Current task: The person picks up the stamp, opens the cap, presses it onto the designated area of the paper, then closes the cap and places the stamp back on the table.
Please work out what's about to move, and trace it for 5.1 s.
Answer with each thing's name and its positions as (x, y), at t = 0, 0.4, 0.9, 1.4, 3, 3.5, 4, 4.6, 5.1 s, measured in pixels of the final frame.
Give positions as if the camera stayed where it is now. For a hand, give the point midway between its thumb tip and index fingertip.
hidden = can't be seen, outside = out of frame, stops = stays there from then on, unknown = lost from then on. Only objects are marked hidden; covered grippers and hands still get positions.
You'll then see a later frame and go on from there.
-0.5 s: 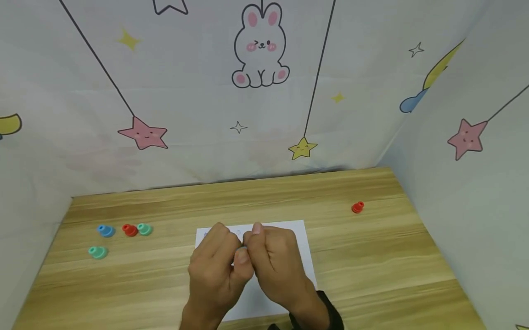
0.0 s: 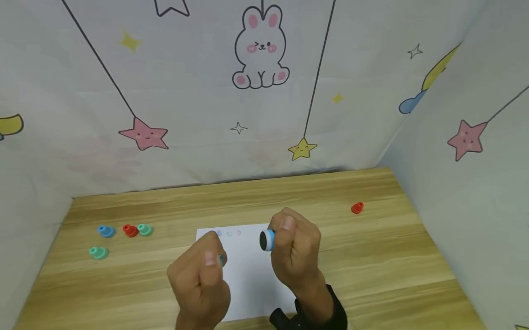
blue stamp: (269, 240) (258, 232) (246, 219) (252, 224) (252, 211) (249, 222) (244, 238) (245, 253) (251, 247)
blue stamp cap: hidden (184, 269) (168, 274) (164, 276) (168, 272) (190, 257) (228, 245) (232, 255) (237, 249)
right hand: (275, 231) (263, 223) (241, 219) (243, 226) (244, 211) (247, 220) (244, 235) (240, 253) (249, 244)

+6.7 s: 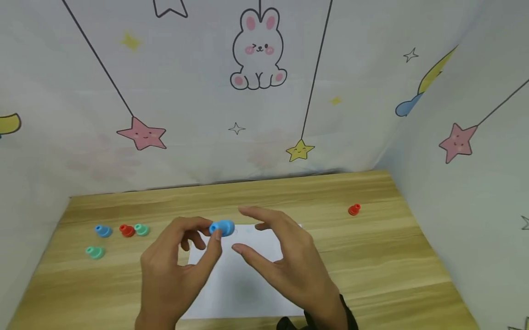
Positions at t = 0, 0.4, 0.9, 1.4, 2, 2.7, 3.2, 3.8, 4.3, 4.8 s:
blue stamp: (222, 228) (138, 234) (118, 246) stops
blue stamp cap: (229, 227) (146, 233) hidden hidden hidden hidden hidden hidden hidden hidden
left hand: (209, 227) (129, 234) (112, 243) (110, 243) (110, 243) (196, 217) (211, 222) (206, 223) (199, 223) (195, 224)
right hand: (237, 228) (243, 224) (245, 223) (245, 223) (247, 221) (251, 218) (249, 217) (255, 212) (315, 178) (346, 196)

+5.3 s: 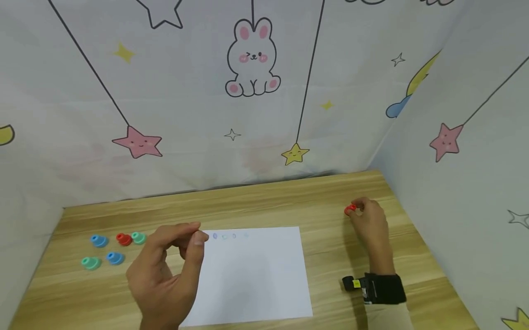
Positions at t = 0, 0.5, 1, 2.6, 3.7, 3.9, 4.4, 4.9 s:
red stamp: (350, 210) (346, 201) (315, 187) (237, 236) (235, 248) (260, 231) (259, 213) (255, 212)
red stamp cap: hidden hidden (310, 189) (229, 239) (230, 252) (193, 247) stops
left hand: (193, 229) (189, 227) (190, 228) (233, 237) (211, 247) (186, 244) (180, 250) (179, 249)
right hand: (343, 205) (342, 198) (315, 186) (238, 239) (243, 244) (261, 230) (255, 214) (250, 216)

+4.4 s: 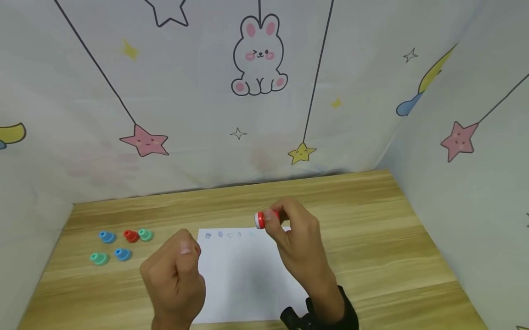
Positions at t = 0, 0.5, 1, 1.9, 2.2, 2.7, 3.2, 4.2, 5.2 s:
red stamp: (265, 219) (264, 215) (265, 226) (264, 229) (263, 230) (269, 213) (257, 221) (247, 247) (256, 252)
red stamp cap: (198, 249) (197, 249) hidden hidden hidden hidden (199, 245) (233, 251) (249, 258)
left hand: (185, 251) (185, 250) (180, 251) (179, 251) (181, 251) (177, 251) (199, 243) (229, 248) (250, 257)
right hand: (261, 214) (256, 216) (258, 226) (257, 231) (257, 231) (261, 214) (256, 220) (246, 246) (258, 248)

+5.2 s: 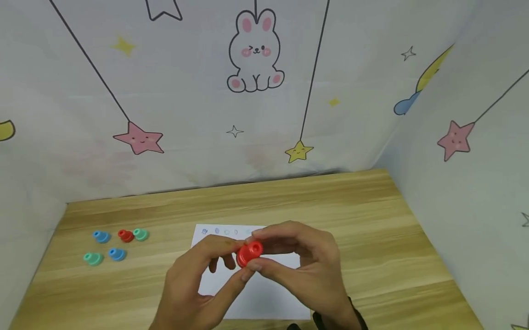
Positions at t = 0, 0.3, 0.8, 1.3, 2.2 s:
red stamp: (250, 252) (248, 250) (244, 245) (199, 229) (135, 248)
red stamp cap: (243, 258) (247, 252) (253, 243) (207, 226) hidden
left hand: (244, 256) (239, 251) (234, 246) (186, 228) (127, 243)
right hand: (252, 248) (243, 251) (245, 246) (273, 236) (282, 232)

